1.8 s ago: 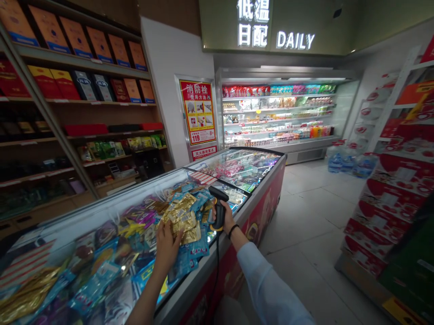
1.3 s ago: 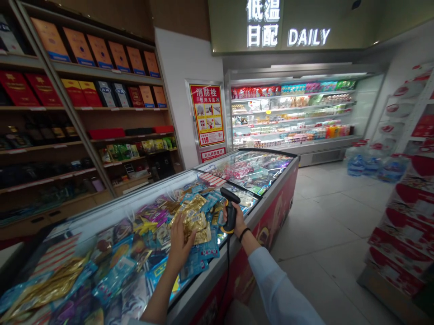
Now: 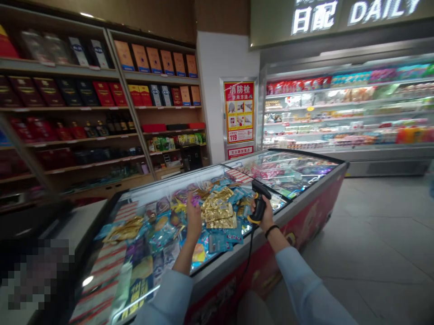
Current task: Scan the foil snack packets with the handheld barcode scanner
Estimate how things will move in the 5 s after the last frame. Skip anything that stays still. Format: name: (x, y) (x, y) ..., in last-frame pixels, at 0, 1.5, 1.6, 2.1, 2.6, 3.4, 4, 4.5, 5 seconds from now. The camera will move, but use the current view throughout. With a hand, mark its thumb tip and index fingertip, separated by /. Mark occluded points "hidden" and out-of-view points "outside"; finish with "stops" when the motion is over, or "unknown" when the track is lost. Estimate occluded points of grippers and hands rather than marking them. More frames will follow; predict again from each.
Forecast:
black and yellow barcode scanner: (260, 201) (165, 229) (165, 230) (163, 232) (164, 231) (159, 237) (157, 240) (167, 233) (217, 219)
gold foil snack packet: (128, 229) (128, 229) (128, 229) (130, 237) (134, 245) (103, 221) (106, 222) (131, 215) hidden
left hand: (196, 205)/(191, 194) (103, 245)/(106, 238) (106, 243)/(108, 236) (111, 241)/(114, 235) (121, 239)/(121, 239) (85, 232)/(81, 234) (88, 232)/(85, 232) (114, 222)/(112, 221) unknown
right hand: (261, 196)/(256, 201) (161, 220)/(160, 231) (161, 221)/(161, 233) (160, 221)/(159, 230) (161, 220)/(159, 230) (151, 231)/(154, 236) (151, 232)/(153, 235) (159, 223)/(159, 230) (214, 208)/(210, 213)

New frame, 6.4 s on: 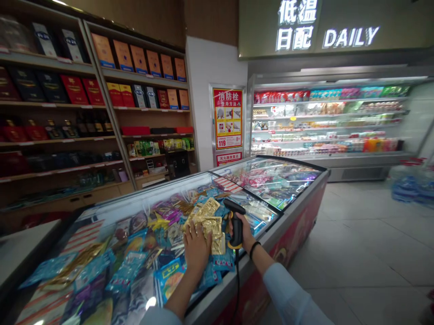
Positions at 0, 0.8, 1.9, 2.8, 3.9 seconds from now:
black and yellow barcode scanner: (237, 223) (240, 219) (204, 226) (131, 270) (129, 271)
blue foil snack packet: (95, 269) (95, 269) (95, 269) (95, 269) (66, 252)
left hand: (208, 230)/(198, 221) (210, 223)/(202, 214) (107, 234)/(113, 230) (82, 273)/(94, 260) (57, 265)/(59, 261)
right hand: (235, 211)/(229, 217) (242, 209)/(234, 213) (203, 217)/(197, 222) (125, 255)/(122, 273) (123, 255)/(117, 270)

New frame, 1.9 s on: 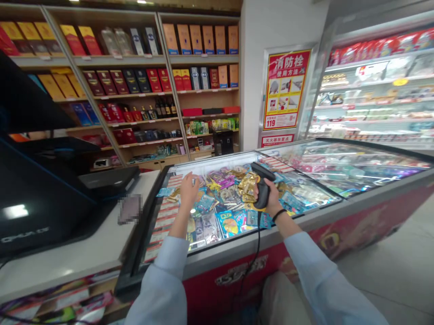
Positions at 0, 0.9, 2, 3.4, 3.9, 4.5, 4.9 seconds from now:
black and yellow barcode scanner: (263, 186) (209, 203) (210, 202) (211, 204) (243, 198) (294, 191) (296, 193)
blue foil snack packet: (187, 198) (187, 198) (174, 185) (172, 184) (210, 185) (261, 187) (260, 188)
left hand: (196, 178)/(198, 177) (179, 200)/(183, 195) (171, 191)/(170, 189) (170, 189)/(167, 187) unknown
right hand: (264, 179)/(257, 182) (206, 193)/(204, 203) (206, 192)/(202, 200) (208, 192)/(203, 200) (240, 187)/(236, 196) (301, 179)/(288, 188) (301, 184)/(289, 190)

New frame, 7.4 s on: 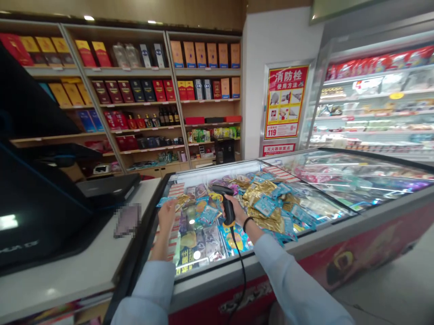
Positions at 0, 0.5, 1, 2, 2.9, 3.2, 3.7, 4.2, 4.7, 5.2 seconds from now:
black and yellow barcode scanner: (227, 205) (223, 204) (223, 205) (220, 212) (282, 194) (309, 193) (310, 201) stops
blue foil snack packet: (208, 215) (208, 215) (206, 213) (187, 198) (244, 191) (265, 196) (269, 200) (271, 202) (275, 207) (274, 208)
left hand: (174, 202)/(178, 201) (182, 204)/(183, 204) (206, 219)/(200, 214) (186, 204)/(184, 201) (247, 196)/(241, 194) (266, 197)/(260, 198) (268, 203)/(267, 198) (273, 209)/(270, 199) (275, 213)/(277, 205) (281, 215)/(279, 210)
right hand: (225, 195)/(223, 203) (220, 194)/(219, 203) (222, 195)/(217, 200) (217, 201)/(212, 208) (284, 182)/(274, 188) (311, 182)/(301, 187) (312, 191)/(305, 196) stops

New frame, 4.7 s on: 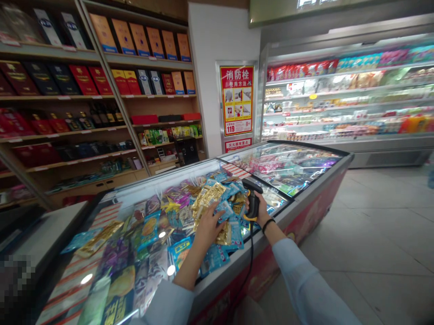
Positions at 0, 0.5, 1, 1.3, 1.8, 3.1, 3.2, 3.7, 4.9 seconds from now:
black and yellow barcode scanner: (253, 200) (254, 199) (252, 198) (207, 202) (139, 243) (127, 260) (126, 262) stops
blue foil snack packet: (223, 212) (221, 215) (215, 217) stops
gold foil snack packet: (100, 239) (100, 239) (100, 239) (100, 239) (100, 239) (103, 238) (102, 237) (88, 235) (90, 234)
left hand: (223, 220)/(224, 210) (227, 221)/(226, 216) (188, 208)/(191, 206) (95, 235)/(99, 229) (69, 256)/(72, 250) (82, 255)/(87, 252) (78, 253)/(84, 248) (57, 248)/(67, 243) (60, 247)/(70, 242)
right hand: (253, 189)/(248, 195) (254, 189)/(249, 194) (252, 189)/(247, 194) (206, 193)/(202, 200) (131, 230)/(132, 240) (114, 250)/(123, 253) (111, 253)/(122, 255) (107, 257)/(119, 259) (106, 260)/(119, 261)

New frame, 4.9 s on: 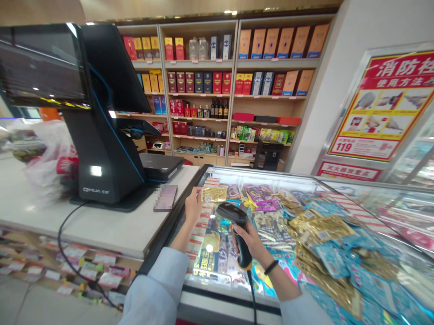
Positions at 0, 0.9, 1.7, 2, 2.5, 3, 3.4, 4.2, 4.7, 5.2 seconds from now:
black and yellow barcode scanner: (240, 237) (242, 235) (387, 268) (420, 290) (425, 297) outside outside (259, 226) (232, 232) (235, 229)
gold foil snack packet: (214, 194) (204, 196) (273, 212) (323, 222) (318, 225) (322, 226) (326, 233) stops
left hand: (199, 192)/(202, 191) (192, 192)/(193, 191) (288, 215)/(279, 207) (319, 231)/(315, 218) (327, 243)/(322, 236) (329, 241)/(329, 239) (320, 232)/(322, 230) (199, 190)/(201, 191) (197, 201)/(199, 202) (194, 200)/(198, 198)
right hand: (233, 225)/(233, 230) (237, 221)/(235, 226) (389, 248)/(371, 250) (424, 275)/(404, 278) outside/(412, 282) outside/(424, 285) outside/(429, 288) (259, 213)/(253, 220) (227, 217)/(227, 225) (233, 213)/(232, 221)

